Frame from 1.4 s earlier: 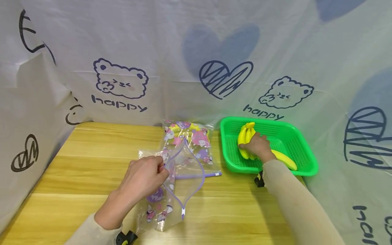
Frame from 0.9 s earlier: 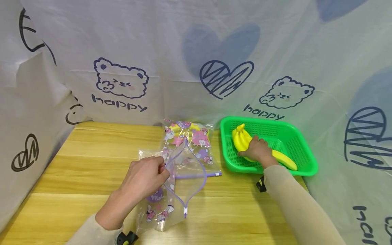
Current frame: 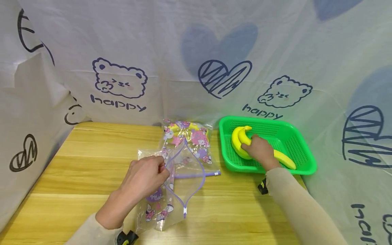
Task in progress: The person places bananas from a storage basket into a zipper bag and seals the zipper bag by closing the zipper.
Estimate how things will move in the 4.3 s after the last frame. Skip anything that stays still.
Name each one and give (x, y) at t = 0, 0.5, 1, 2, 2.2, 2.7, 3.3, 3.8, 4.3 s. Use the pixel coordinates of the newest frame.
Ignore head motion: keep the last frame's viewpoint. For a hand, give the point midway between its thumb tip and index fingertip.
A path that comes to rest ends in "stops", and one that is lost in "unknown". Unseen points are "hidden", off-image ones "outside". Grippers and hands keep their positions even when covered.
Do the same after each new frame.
bunch of yellow bananas: (241, 142) (238, 137) (238, 137) (233, 132) (228, 135) (209, 145) (187, 177) (185, 184) (196, 180)
clear cartoon-printed bag with purple zipper: (171, 185) (171, 185) (170, 185) (162, 181) (162, 181) (162, 182) (159, 190) (159, 195) (163, 192)
left hand: (162, 170) (162, 170) (162, 170) (157, 162) (156, 161) (158, 161) (161, 162) (169, 165) (174, 172)
right hand: (243, 141) (236, 139) (237, 141) (235, 141) (231, 142) (215, 152) (193, 177) (193, 186) (194, 171)

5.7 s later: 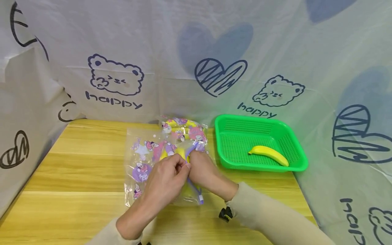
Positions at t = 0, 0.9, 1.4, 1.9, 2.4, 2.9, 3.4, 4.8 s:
bunch of yellow bananas: (179, 154) (179, 170) (175, 167) (175, 177) (175, 177) (170, 172) (174, 172) (166, 180)
clear cartoon-printed bag with purple zipper: (156, 169) (171, 168) (172, 168) (170, 174) (171, 176) (172, 174) stops
left hand: (185, 166) (173, 168) (167, 170) (160, 173) (156, 173) (148, 164) (153, 159) (153, 158)
right hand: (188, 162) (183, 166) (179, 172) (192, 170) (201, 177) (202, 163) (200, 156) (211, 143)

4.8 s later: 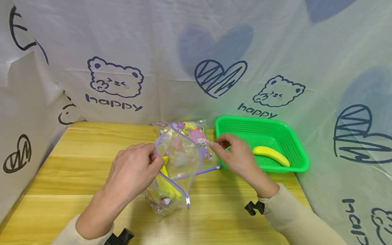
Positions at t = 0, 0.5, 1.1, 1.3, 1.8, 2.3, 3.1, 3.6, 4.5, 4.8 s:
single yellow banana: (271, 153) (271, 153) (264, 150) (264, 150) (258, 150) (250, 150) (248, 136) (231, 137) (173, 148) (175, 152)
clear cartoon-printed bag with purple zipper: (173, 174) (174, 173) (174, 173) (174, 172) (174, 172) (173, 173) (174, 173) (173, 174) (166, 178) (166, 178)
right hand: (211, 144) (243, 142) (262, 146) (266, 147) (259, 151) (249, 148) (245, 138) (230, 138) (178, 146) (179, 143)

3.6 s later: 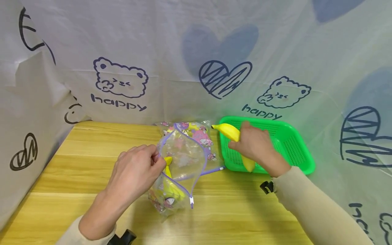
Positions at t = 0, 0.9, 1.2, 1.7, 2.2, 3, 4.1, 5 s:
bunch of yellow bananas: (170, 184) (167, 180) (166, 180) (167, 185) (167, 189) (163, 186) (149, 188) (166, 188)
single yellow banana: (237, 139) (179, 149) (182, 153) (178, 167) (180, 194) (173, 184) (162, 201) (178, 207)
clear cartoon-printed bag with purple zipper: (176, 174) (170, 179) (170, 179) (171, 182) (174, 182) (173, 177) (155, 185) (165, 184)
left hand: (156, 161) (154, 161) (155, 161) (158, 159) (158, 162) (153, 159) (133, 157) (164, 148)
right hand: (234, 139) (182, 147) (183, 143) (180, 160) (174, 165) (202, 149) (185, 178) (181, 166)

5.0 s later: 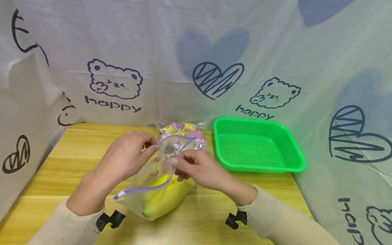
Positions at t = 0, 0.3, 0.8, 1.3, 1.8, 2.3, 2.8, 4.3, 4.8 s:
bunch of yellow bananas: (160, 186) (163, 185) (164, 180) (168, 175) (173, 174) (173, 171) (175, 170) (162, 179) (163, 181)
single yellow banana: (168, 198) (163, 197) (159, 195) (164, 186) (168, 185) (170, 183) (170, 183) (164, 188) (166, 188)
clear cartoon-printed bag with purple zipper: (159, 183) (161, 179) (164, 174) (169, 168) (174, 171) (176, 170) (175, 168) (172, 179) (169, 181)
left hand: (158, 148) (154, 145) (153, 145) (136, 151) (134, 155) (132, 151) (130, 146) (133, 153) (133, 156)
right hand: (176, 165) (188, 146) (197, 138) (207, 138) (217, 148) (220, 150) (218, 148) (136, 152) (142, 155)

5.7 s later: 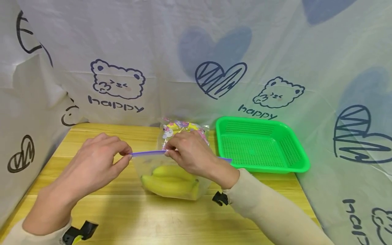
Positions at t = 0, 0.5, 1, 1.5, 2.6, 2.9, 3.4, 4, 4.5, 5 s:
bunch of yellow bananas: (172, 174) (172, 174) (170, 175) (170, 175) (166, 174) (165, 174) (165, 174) (161, 174) stops
single yellow banana: (168, 188) (167, 188) (166, 188) (164, 188) (160, 187) (159, 187) (158, 187) (155, 186) (152, 187) (152, 187)
clear cartoon-printed bag with purple zipper: (173, 176) (173, 176) (171, 178) (170, 175) (165, 173) (164, 173) (163, 173) (159, 173) stops
left hand: (134, 155) (137, 155) (134, 156) (130, 157) (123, 156) (121, 156) (119, 157) (114, 157) (111, 157) (111, 155)
right hand: (166, 151) (166, 153) (169, 155) (179, 152) (187, 151) (188, 151) (193, 151) (197, 151) (202, 151) (202, 150)

